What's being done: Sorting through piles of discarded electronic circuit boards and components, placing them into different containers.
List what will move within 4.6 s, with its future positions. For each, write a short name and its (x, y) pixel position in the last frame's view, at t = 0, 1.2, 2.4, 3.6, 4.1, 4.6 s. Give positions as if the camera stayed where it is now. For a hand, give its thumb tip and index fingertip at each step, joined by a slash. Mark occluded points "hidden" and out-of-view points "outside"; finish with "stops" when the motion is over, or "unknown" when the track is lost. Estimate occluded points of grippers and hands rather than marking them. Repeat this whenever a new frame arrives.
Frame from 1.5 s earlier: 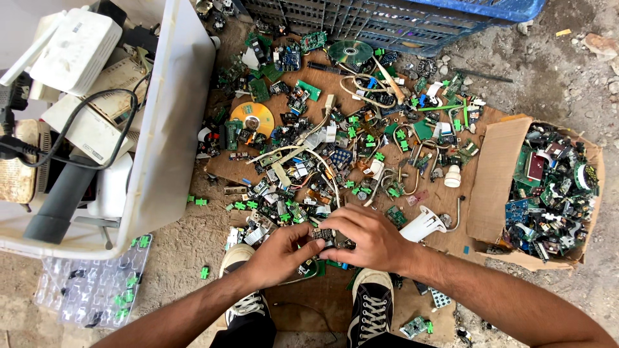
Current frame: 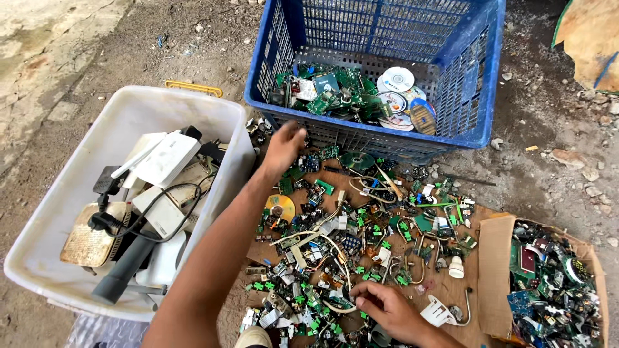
small component with silver connector: hidden hidden (295, 248) (336, 347) (483, 305) hidden
left hand: (304, 129)/(294, 121) (276, 342)/(279, 341) (277, 318)/(282, 313) outside/(327, 340) unknown
right hand: (357, 300)/(350, 297) (299, 249)/(282, 248) (289, 257)/(287, 244) (360, 346)/(349, 337) (490, 314)/(489, 309) (578, 345)/(581, 342)

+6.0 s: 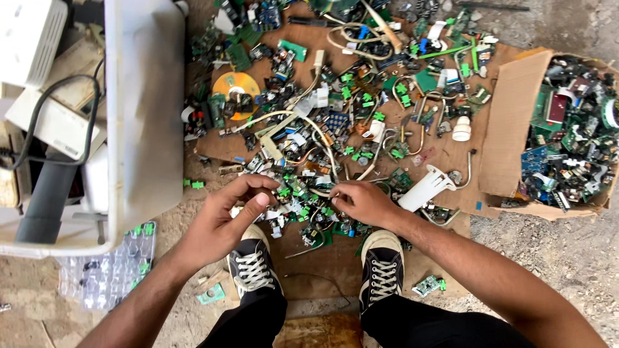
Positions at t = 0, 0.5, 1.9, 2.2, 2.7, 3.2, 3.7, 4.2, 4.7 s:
small green circuit board: hidden hidden (291, 186) outside hidden hidden hidden hidden hidden
left hand: (267, 197)/(279, 185) (220, 228)/(233, 216) (279, 193)/(279, 200) outside outside (260, 230)/(266, 227) (254, 245)/(258, 242) (255, 247)/(259, 242) (265, 244)/(268, 218)
right hand: (335, 201)/(331, 197) (306, 208)/(301, 180) (337, 191)/(316, 188) (350, 184)/(332, 191) (346, 197)/(330, 199) (350, 205)/(343, 204) (327, 204)/(321, 191) (313, 191)/(312, 176) (312, 208)/(307, 203)

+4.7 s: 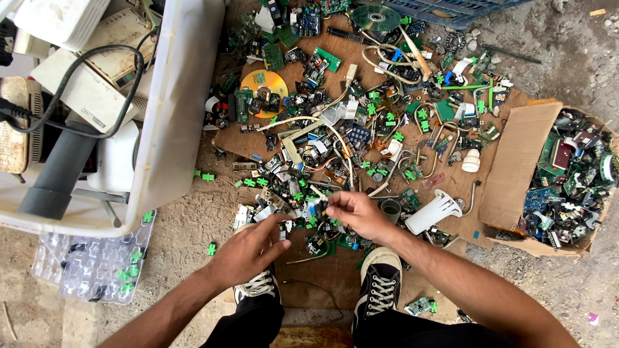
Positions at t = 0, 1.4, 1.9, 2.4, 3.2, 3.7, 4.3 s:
circuit piece with blue-tipped white ribbon: hidden (587, 153) (613, 152) (611, 138) stops
gray plastic pipe fitting: (390, 210) (390, 210) (390, 210) (390, 210) (400, 188) (413, 178) (413, 178)
right hand: (329, 214)/(325, 208) (567, 170)/(557, 177) (607, 164)/(616, 168) (540, 190)/(539, 186) (390, 229)/(387, 213) (378, 220)/(381, 207) (363, 233)/(359, 247)

